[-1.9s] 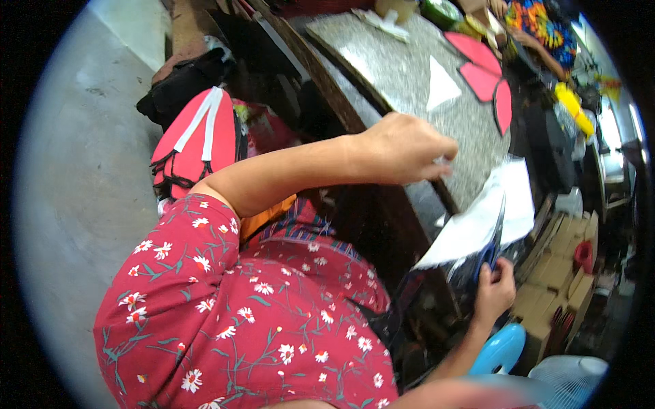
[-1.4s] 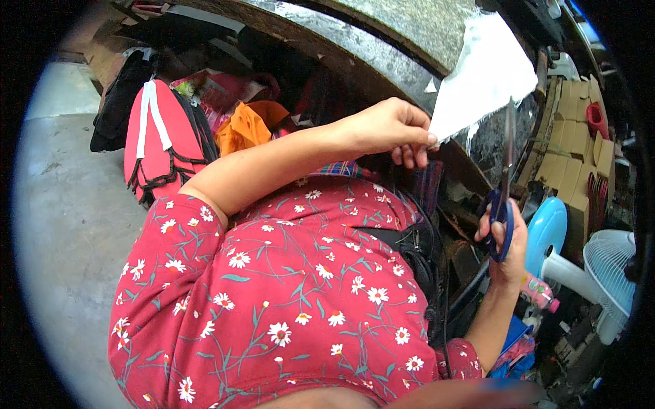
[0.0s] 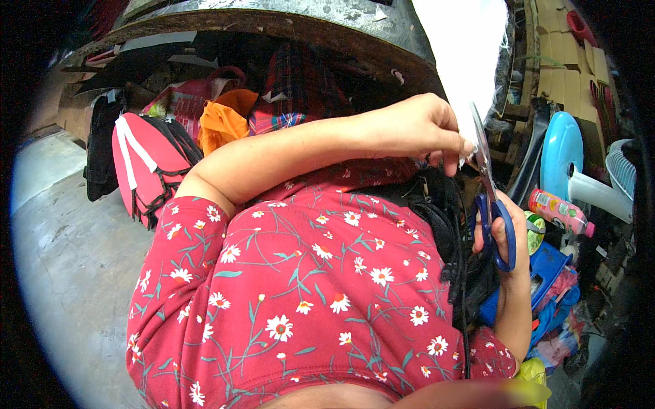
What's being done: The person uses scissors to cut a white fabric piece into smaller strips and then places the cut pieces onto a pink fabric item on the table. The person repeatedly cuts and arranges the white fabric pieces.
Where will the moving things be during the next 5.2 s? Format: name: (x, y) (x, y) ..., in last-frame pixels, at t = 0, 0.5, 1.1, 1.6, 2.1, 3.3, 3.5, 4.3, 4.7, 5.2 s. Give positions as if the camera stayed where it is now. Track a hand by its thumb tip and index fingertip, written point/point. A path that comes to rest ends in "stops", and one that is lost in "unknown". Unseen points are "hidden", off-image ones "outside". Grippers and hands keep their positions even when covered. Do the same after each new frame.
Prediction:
blue-handled scissors: (490, 194) (488, 183) (489, 167) (483, 171) (485, 158) (481, 155) (480, 135) (478, 83) (479, 83) (466, 104)
large white fabric piece: (465, 53) (465, 51) (464, 40) (466, 23) (474, 35) (468, 33) (467, 23) (466, 21) (457, 13) (445, 11)
long white fabric strip: hidden hidden hidden hidden hidden hidden hidden (421, 90) (374, 14) (342, 50)
left hand: (470, 148)/(459, 159) (463, 166)/(447, 168) (454, 175)/(438, 164) (453, 81)/(445, 27) (464, 105)/(450, 26) (451, 71)/(420, 4) (455, 71)/outside (434, 73)/(432, 41) (369, 24)/(388, 16) (342, 40)/(381, 30)
right hand: (496, 221)/(481, 216) (504, 203)/(478, 208) (512, 183)/(478, 198) (481, 191)/(478, 200) (501, 189)/(471, 187) (496, 173)/(471, 188) (498, 153)/(466, 169) (497, 85)/(467, 116) (504, 98)/(471, 116) (468, 135)/(471, 129)

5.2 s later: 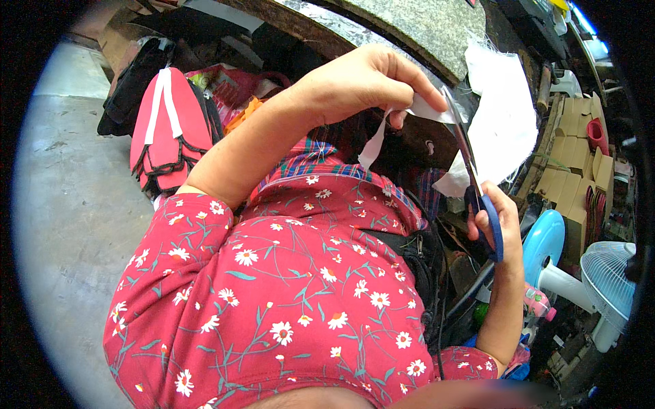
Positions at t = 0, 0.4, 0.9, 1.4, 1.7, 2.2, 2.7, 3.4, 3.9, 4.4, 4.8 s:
blue-handled scissors: (475, 184) (516, 161) (513, 124) hidden hidden hidden (520, 113) stops
long white fabric strip: (404, 110) (417, 80) (436, 23) (510, 121) (505, 131) (512, 115) (527, 151) (537, 119) outside outside outside
left hand: (409, 104)/(439, 107) (423, 77)/(443, 62) (460, 14)/(456, 5) (518, 100)/(528, 97) (518, 116)/(527, 116) (492, 78)/(505, 78) outside (418, 10)/(438, 3) (393, 34)/(403, 5) (392, 42)/(401, 10) (397, 41)/(405, 7)
right hand: (469, 211)/(472, 206) (501, 174)/(511, 179) (526, 129)/(536, 123) (547, 99)/(490, 54) (537, 106)/(477, 64) (521, 140)/(480, 125) (540, 158)/(542, 157) (557, 135)/(556, 136) outside/(470, 0) outside/(440, 1) outside

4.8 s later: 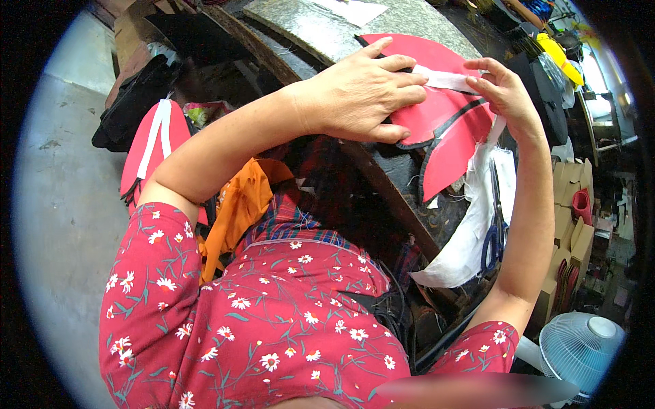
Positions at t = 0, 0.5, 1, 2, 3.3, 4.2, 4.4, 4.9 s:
blue-handled scissors: (497, 220) (497, 220) (497, 220) (497, 220) (497, 220) (496, 223) (521, 212) (512, 137)
long white fabric strip: (455, 82) (475, 93) (466, 104) (470, 89) (454, 83) (466, 82) stops
pink fabric piece with black trim: (442, 107) (453, 111) (453, 114) (454, 117) (438, 111) (449, 116) (450, 113) (448, 110)
left hand: (400, 130)/(416, 94) (423, 134)/(423, 95) (418, 135)/(424, 96) (443, 133)/(446, 88) (435, 138)/(434, 90) (428, 114)/(428, 79) (434, 109)/(430, 81) (430, 106)/(420, 92)
right hand: (464, 76)/(462, 69) (510, 95)/(502, 91) (494, 122)/(496, 120) (492, 92)/(496, 82) (475, 102)/(485, 73) (495, 252)/(503, 235) (520, 234)/(519, 218) (498, 149)/(518, 160)

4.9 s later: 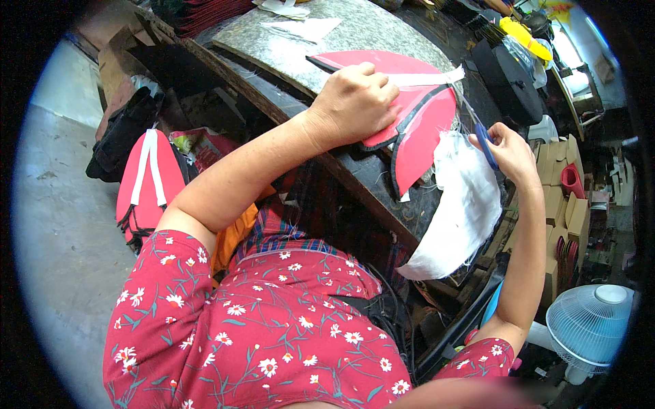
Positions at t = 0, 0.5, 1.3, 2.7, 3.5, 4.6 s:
blue-handled scissors: (477, 123) (477, 134) (468, 122) (475, 170) (478, 174) (461, 268)
long white fabric strip: (423, 79) (414, 80) (416, 79) (394, 89) stops
pink fabric piece with black trim: (409, 107) (394, 114) stops
small triangular white fabric piece: (309, 29) (309, 29) (309, 29) (309, 29) (377, 51) (473, 186)
left hand: (395, 108)/(384, 96) (453, 65)/(469, 61) (462, 68)/(466, 67) (303, 28)/(302, 20) (369, 62)/(382, 58) (463, 217)/(476, 154)
right hand: (470, 138)/(492, 147) (470, 153)/(496, 158) (459, 134)/(487, 149) (478, 179)/(494, 183) (484, 184)/(490, 185) (456, 285)/(447, 282)

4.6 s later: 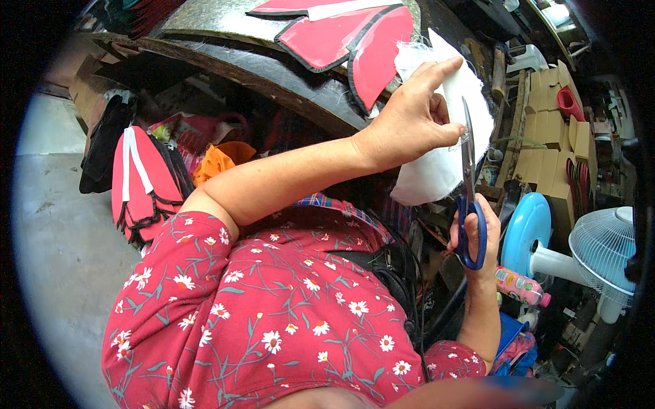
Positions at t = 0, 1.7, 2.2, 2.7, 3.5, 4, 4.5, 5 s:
blue-handled scissors: (470, 192) (467, 193) (464, 193) (468, 188) (449, 197) (448, 203) (471, 137) hidden
small triangular white fabric piece: (457, 92) (458, 128) (426, 129) (401, 136) (393, 139) (392, 142) (400, 128) (414, 124)
left hand: (458, 133)/(454, 66) (458, 164)/(455, 99) (431, 135)/(439, 116) (414, 132)/(431, 116) (386, 142)/(424, 130) (380, 148)/(419, 136) (393, 131)/(415, 122) (431, 168)/(427, 165)
right hand: (468, 212)/(458, 214) (459, 207)/(457, 213) (453, 207)/(456, 212) (467, 198)/(460, 208) (447, 223)/(442, 214) (436, 222)/(445, 221) (469, 153)/(489, 151) (477, 97)/(413, 100)

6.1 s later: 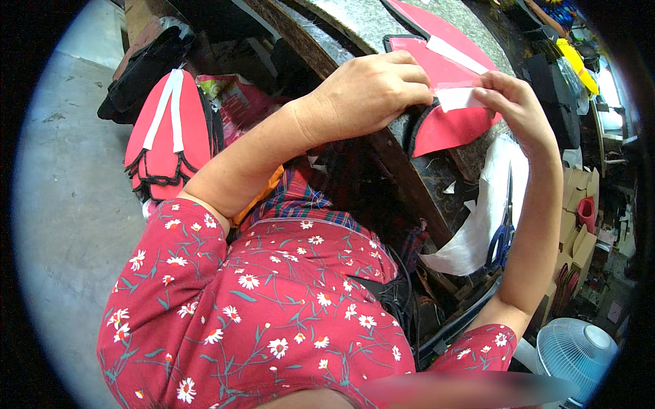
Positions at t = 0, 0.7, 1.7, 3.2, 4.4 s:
blue-handled scissors: (506, 225) (506, 225) (506, 225) (513, 140) (501, 211)
small triangular white fabric piece: (458, 98) (465, 98) (477, 87) (444, 83) (455, 88)
left hand: (406, 102)/(425, 96) (430, 132)/(447, 105) (456, 119)/(458, 98) (479, 64)/(485, 65) (465, 65)/(461, 39)
right hand: (476, 90)/(473, 94) (483, 94)/(488, 99) (475, 80)/(484, 81) (484, 162)/(514, 154) (504, 216)/(517, 217)

